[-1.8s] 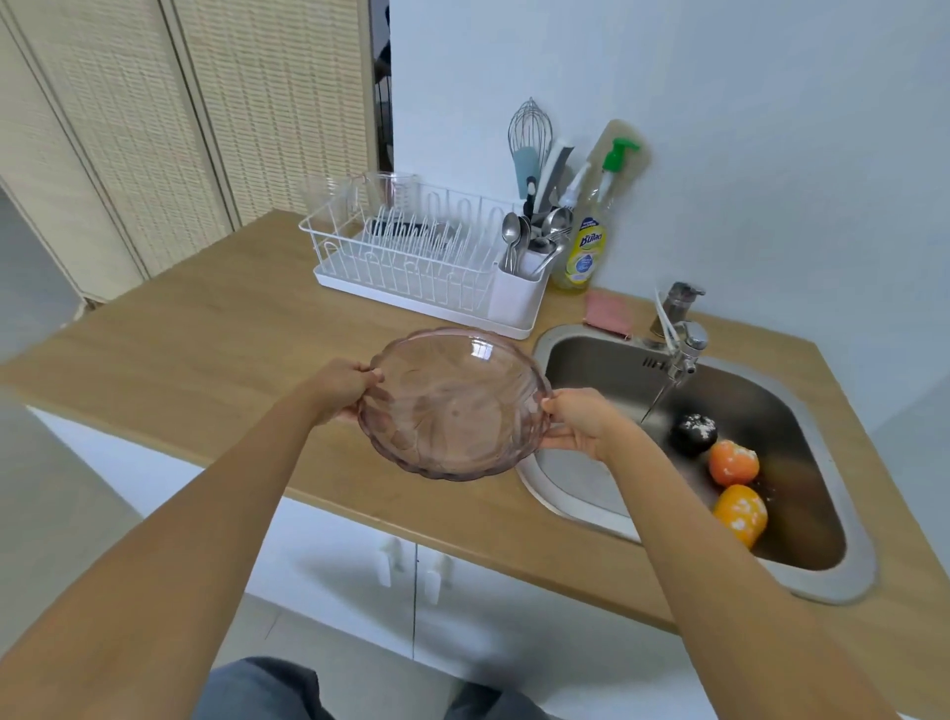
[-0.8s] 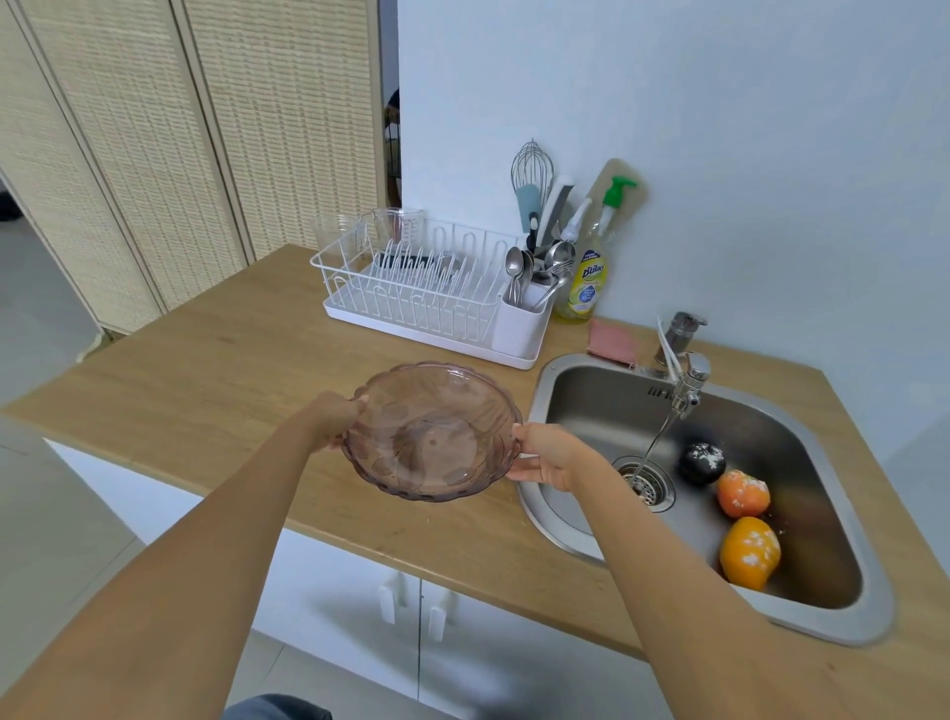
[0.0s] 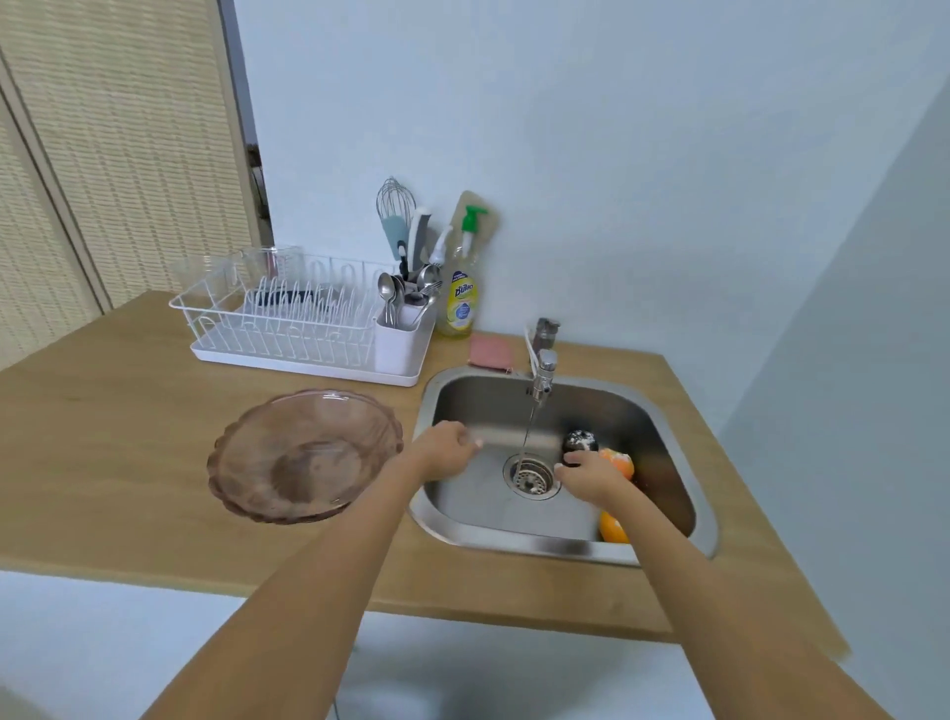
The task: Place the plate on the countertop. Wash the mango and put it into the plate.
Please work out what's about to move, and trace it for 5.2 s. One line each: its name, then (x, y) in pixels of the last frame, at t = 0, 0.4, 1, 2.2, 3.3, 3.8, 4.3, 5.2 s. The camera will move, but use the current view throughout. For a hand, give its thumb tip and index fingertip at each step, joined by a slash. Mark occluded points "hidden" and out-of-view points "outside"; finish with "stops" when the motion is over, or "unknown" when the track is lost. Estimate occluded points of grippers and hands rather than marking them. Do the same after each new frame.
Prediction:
yellow mango: (613, 527) (613, 527) (622, 519) (522, 480) (510, 470) (519, 467) stops
left hand: (482, 440)/(467, 439) (557, 495)/(544, 480) (605, 516)/(590, 505) (512, 442)/(516, 459) (490, 434)/(487, 447) (509, 437)/(494, 427) (518, 435)/(513, 431) (507, 432)/(501, 441)
right hand: (559, 465)/(563, 460) (615, 493)/(621, 488) (634, 502)/(642, 504) (532, 468)/(532, 440) (527, 443)/(524, 444) (538, 449)/(526, 455) (542, 452)/(530, 457) (533, 446)/(538, 437)

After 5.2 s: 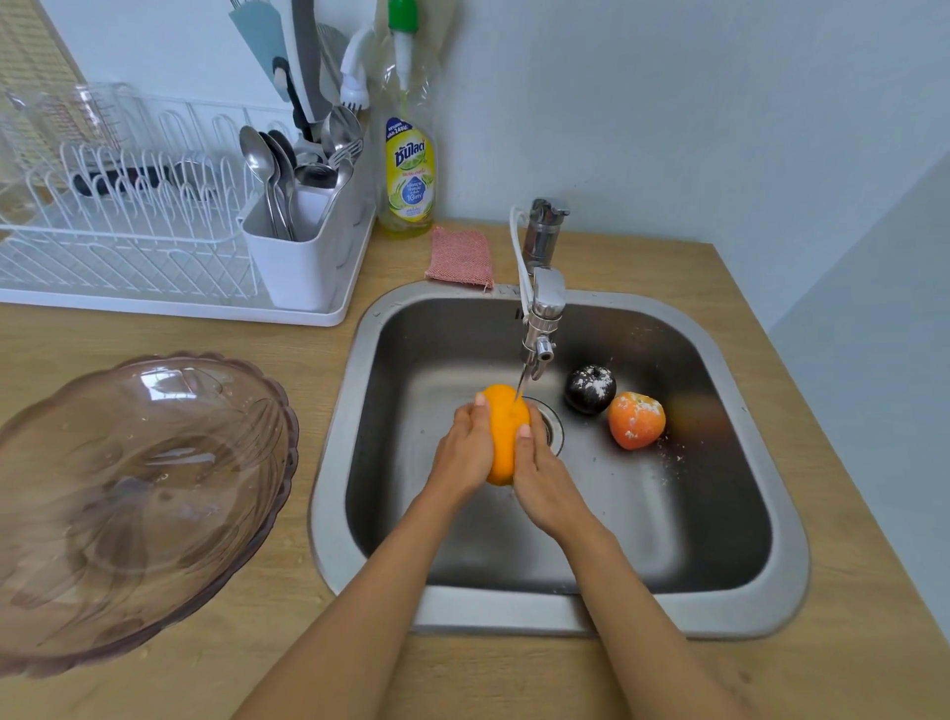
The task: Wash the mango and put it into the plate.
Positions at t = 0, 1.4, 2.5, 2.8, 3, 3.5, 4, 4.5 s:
yellow mango: (503, 432) (497, 452) (504, 441) (492, 438) (498, 448) (493, 440) (496, 436) (494, 433)
left hand: (481, 396)/(475, 398) (483, 402)/(488, 410) (477, 395)/(485, 412) (476, 389)/(483, 400) (486, 395)/(496, 405) (471, 393)/(473, 398) (465, 392)/(459, 391) (468, 394)/(465, 408)
right hand: (521, 421)/(529, 396) (499, 451)/(506, 404) (522, 426)/(526, 412) (508, 434)/(503, 394) (513, 420)/(505, 385) (514, 423)/(516, 387) (522, 424)/(524, 405) (492, 437)/(512, 404)

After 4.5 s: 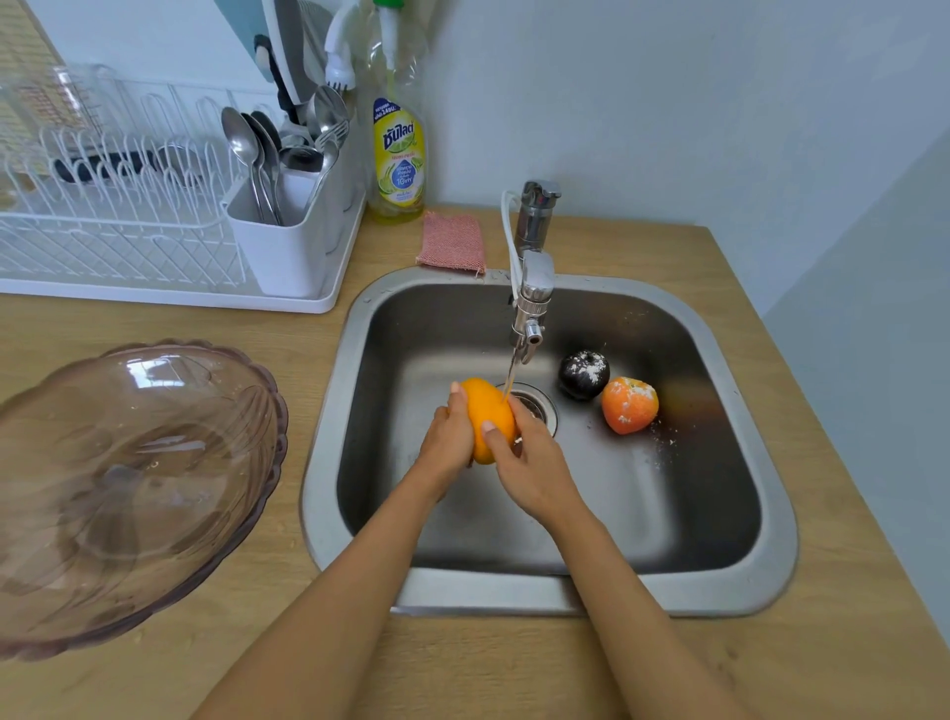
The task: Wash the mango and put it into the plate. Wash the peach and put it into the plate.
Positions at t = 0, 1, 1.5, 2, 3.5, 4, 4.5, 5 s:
yellow mango: (487, 419) (491, 413) (514, 443) (498, 447) (163, 398) (91, 474) (84, 476) (67, 482)
left hand: (460, 380)/(457, 395) (461, 390)/(474, 414) (507, 410)/(500, 387) (472, 392)/(476, 398) (74, 381)/(102, 387) (8, 481)/(14, 467) outside (239, 406)/(236, 388)
right hand: (484, 423)/(505, 390) (485, 410)/(506, 382) (532, 386)/(525, 412) (529, 401)/(510, 394) (172, 357)/(217, 362) (89, 460)/(133, 446) (87, 457)/(133, 442) (329, 415)/(346, 376)

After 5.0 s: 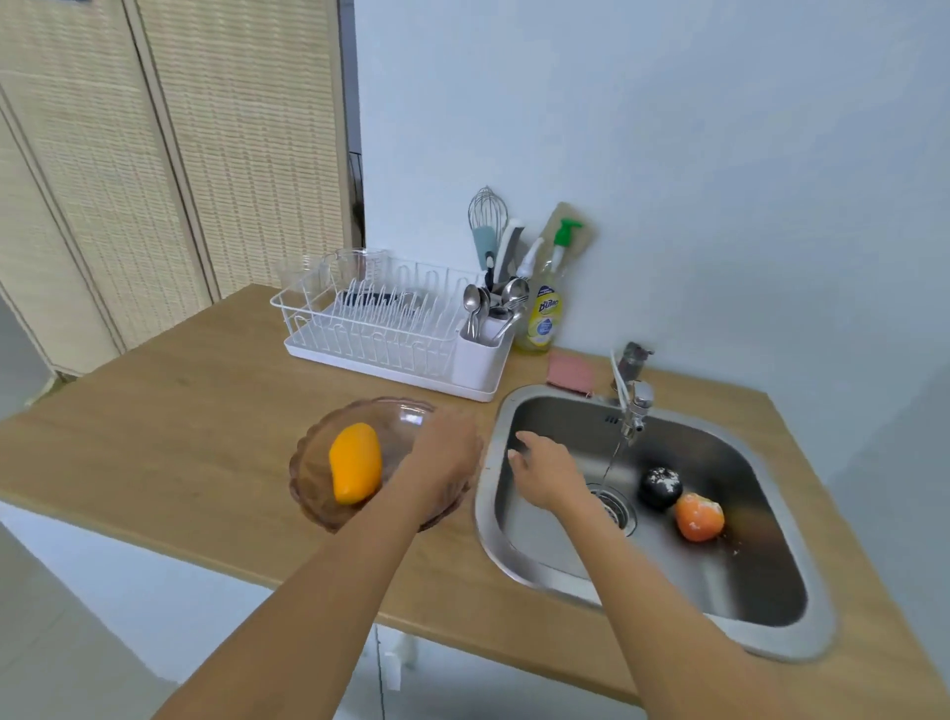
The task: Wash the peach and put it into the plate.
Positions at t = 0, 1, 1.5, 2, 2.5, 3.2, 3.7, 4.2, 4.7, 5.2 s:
orange-red peach: (699, 517) (704, 515) (704, 524) (677, 540) (604, 516) (588, 504) (586, 499) (584, 499) (593, 501) (597, 504)
left hand: (476, 432)/(467, 426) (684, 521)/(671, 510) (688, 531)/(690, 525) (668, 506)/(668, 520) (603, 487)/(605, 486) (579, 467)/(574, 478) (564, 460)/(571, 497) (568, 460)/(566, 486) (576, 462)/(582, 486) (598, 468)/(589, 488)
right hand: (514, 451)/(519, 435) (714, 519)/(734, 517) (725, 520)/(731, 523) (701, 533)/(703, 533) (626, 502)/(611, 492) (610, 474)/(593, 481) (605, 467)/(592, 483) (608, 475)/(594, 480) (622, 478)/(597, 490) (623, 478)/(604, 488)

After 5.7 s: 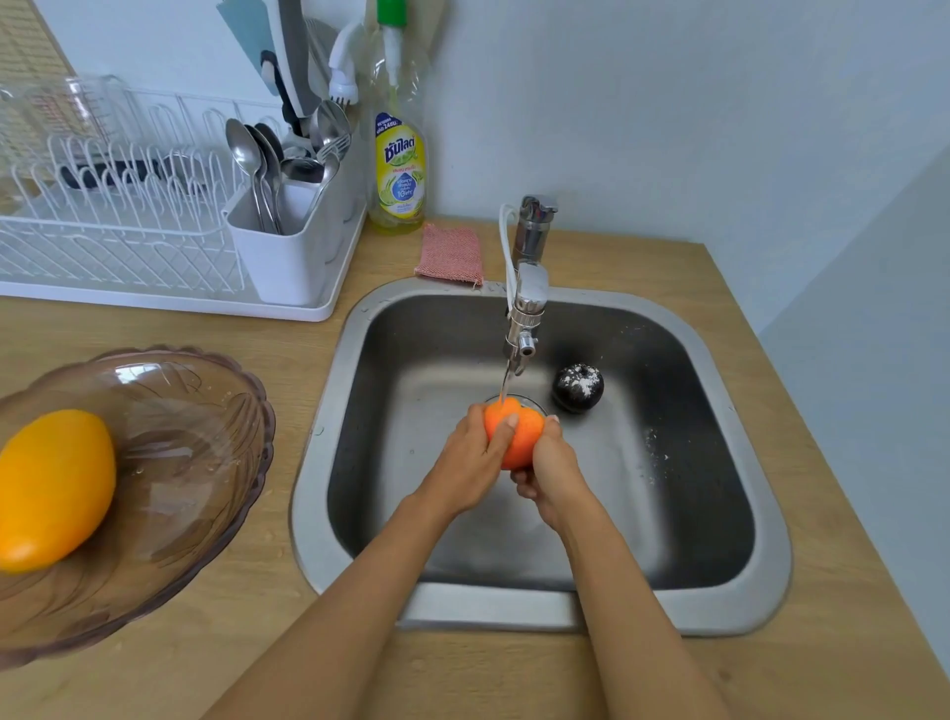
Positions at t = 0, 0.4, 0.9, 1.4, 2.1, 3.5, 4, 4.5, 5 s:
orange-red peach: (515, 432) (511, 436) (508, 438) (489, 436) (511, 437) (506, 444) (498, 442) (494, 446) (489, 449)
left hand: (513, 412)/(500, 408) (504, 430)/(489, 419) (502, 420)/(492, 418) (481, 410)/(478, 432) (509, 429)/(497, 408) (489, 417)/(497, 438) (478, 409)/(490, 409) (494, 422)/(486, 439) (472, 407)/(482, 469)
right hand: (549, 419)/(519, 435) (541, 428)/(516, 443) (542, 412)/(520, 423) (507, 423)/(502, 400) (539, 412)/(511, 429) (523, 409)/(508, 419) (518, 416)/(497, 424) (519, 416)/(500, 410) (499, 433)/(489, 408)

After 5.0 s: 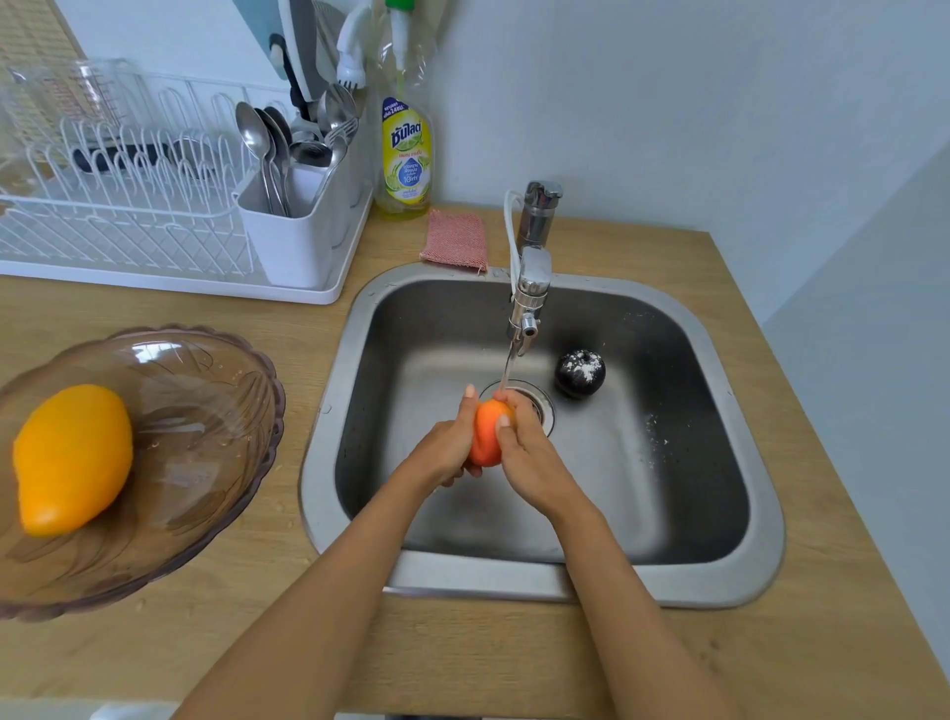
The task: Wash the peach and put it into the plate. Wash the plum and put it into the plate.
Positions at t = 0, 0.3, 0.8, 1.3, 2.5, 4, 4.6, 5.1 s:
orange-red peach: (491, 430) (497, 435) (468, 449) (466, 456) (182, 364) (168, 385) stops
left hand: (475, 390)/(484, 450) (478, 399)/(485, 412) (466, 440)/(443, 413) (466, 455)/(448, 428) (97, 397)/(105, 365) (255, 354)/(247, 321) (527, 472)/(522, 429) (582, 410)/(561, 369)
right hand: (502, 415)/(492, 391) (528, 405)/(512, 409) (477, 449)/(475, 419) (472, 470)/(471, 433) (167, 371)/(202, 340) (331, 364)/(347, 319) (595, 438)/(609, 398) (607, 387)/(622, 367)

